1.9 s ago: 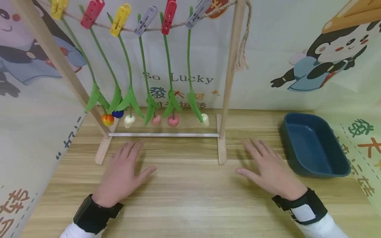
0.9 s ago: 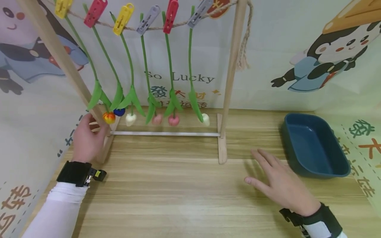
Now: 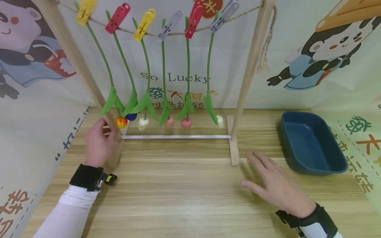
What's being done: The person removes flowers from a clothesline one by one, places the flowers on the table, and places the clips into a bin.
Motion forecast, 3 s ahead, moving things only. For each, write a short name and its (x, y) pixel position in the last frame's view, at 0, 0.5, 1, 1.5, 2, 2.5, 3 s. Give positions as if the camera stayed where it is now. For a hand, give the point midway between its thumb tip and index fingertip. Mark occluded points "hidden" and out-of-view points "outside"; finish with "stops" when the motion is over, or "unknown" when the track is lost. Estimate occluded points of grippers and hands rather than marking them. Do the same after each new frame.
wooden clothesline rack: (176, 137) (190, 139) (201, 140) (203, 141) (202, 144) stops
orange tulip: (113, 91) (113, 91) (113, 91) (113, 91) (113, 91) (113, 91) (150, 74)
yellow clothespin: (86, 11) (86, 11) (86, 11) (86, 11) (86, 11) (86, 11) (154, 17)
left hand: (116, 122) (131, 126) (143, 127) (142, 126) (132, 108) (150, 72) (154, 73)
right hand: (235, 163) (235, 165) (233, 166) (230, 162) (217, 119) (167, 16) (153, 13)

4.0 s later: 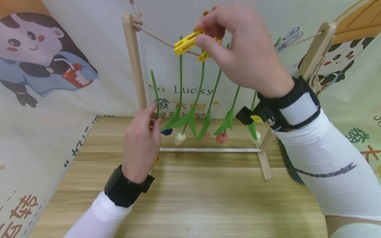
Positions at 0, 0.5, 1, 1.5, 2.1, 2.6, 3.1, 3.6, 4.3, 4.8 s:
orange tulip: (158, 112) (177, 141) (146, 178) (149, 180) (148, 180) (164, 182) stops
blue tulip: (180, 102) (180, 102) (180, 102) (180, 102) (180, 102) (180, 102) (180, 102) (180, 102) (180, 84) (177, 89)
yellow clothespin: (188, 42) (240, 116) (305, 142) (305, 161) (301, 164) (304, 168) stops
left hand: (156, 112) (172, 143) (183, 166) (184, 172) (181, 172) (181, 154) (172, 118) (177, 87) (177, 85) (175, 92)
right hand: (193, 42) (238, 118) (295, 144) (299, 160) (296, 162) (290, 133) (256, 92) (197, 39) (190, 43) (196, 40)

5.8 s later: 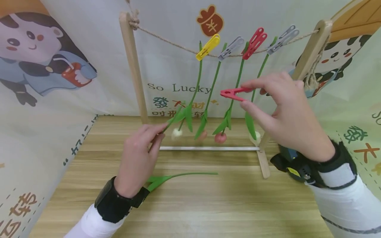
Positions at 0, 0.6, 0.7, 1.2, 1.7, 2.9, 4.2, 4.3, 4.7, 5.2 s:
blue tulip: (162, 131) (149, 174) (143, 182) (146, 188) (147, 186) (153, 189) stops
white tulip: (190, 104) (190, 104) (190, 104) (190, 104) (190, 104) (190, 104) (196, 94) (196, 94) (193, 99) (184, 113)
red clothespin: (235, 94) (298, 127) (302, 132) (300, 150) (298, 157) (297, 161) stops
yellow clothespin: (208, 47) (208, 47) (208, 47) (208, 47) (208, 47) (208, 47) (206, 50) (207, 50) (211, 47) (225, 50)
left hand: (163, 129) (174, 161) (176, 164) (180, 173) (183, 173) (176, 131) (193, 92) (192, 93) (190, 98) (183, 110)
right hand: (234, 99) (292, 130) (293, 134) (288, 149) (287, 156) (275, 112) (208, 47) (210, 45) (216, 40) (228, 48)

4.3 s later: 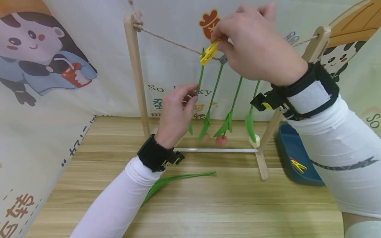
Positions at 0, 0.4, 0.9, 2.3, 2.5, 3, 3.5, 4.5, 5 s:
white tulip: (196, 96) (193, 101) (184, 114) (152, 190) (153, 189) (163, 185) (166, 187) stops
yellow clothespin: (210, 52) (214, 49) (228, 53) (301, 147) (302, 152) (298, 157) stops
gray clothespin: (223, 59) (223, 59) (223, 59) (223, 59) (223, 59) (223, 59) (223, 59) (223, 59) (236, 52)
left hand: (193, 95) (191, 99) (183, 111) (180, 173) (181, 174) (180, 173) (179, 166) (193, 105) (208, 95)
right hand: (212, 48) (217, 44) (229, 51) (294, 146) (295, 151) (292, 159) (295, 150) (274, 69) (234, 49)

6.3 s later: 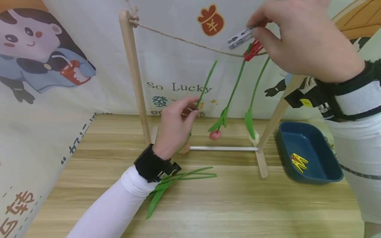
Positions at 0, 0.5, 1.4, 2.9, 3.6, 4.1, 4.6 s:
pale pink tulip: (196, 107) (187, 120) (156, 156) (136, 165) stops
gray clothespin: (241, 38) (246, 57) (269, 153) (295, 154) stops
left hand: (195, 107) (188, 121) (169, 154) (171, 163) (185, 134) (200, 111) (220, 97)
right hand: (245, 33) (249, 60) (264, 153) (294, 153) (305, 111) (293, 61) (256, 41)

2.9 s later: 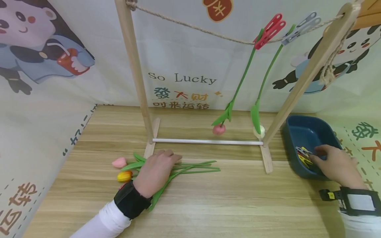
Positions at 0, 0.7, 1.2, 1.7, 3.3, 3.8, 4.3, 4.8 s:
deep pink tulip: (232, 102) (232, 102) (232, 102) (232, 102) (217, 111) (197, 130) (178, 154) (151, 180)
red clothespin: (270, 31) (270, 31) (270, 31) (270, 31) (289, 45) (297, 98) (316, 126) (313, 145)
left hand: (173, 158) (188, 129) (204, 105) (226, 90) (212, 110) (196, 125) (179, 149) (177, 171)
right hand: (301, 150) (318, 107) (311, 51) (269, 27) (285, 52) (288, 99) (307, 126) (304, 144)

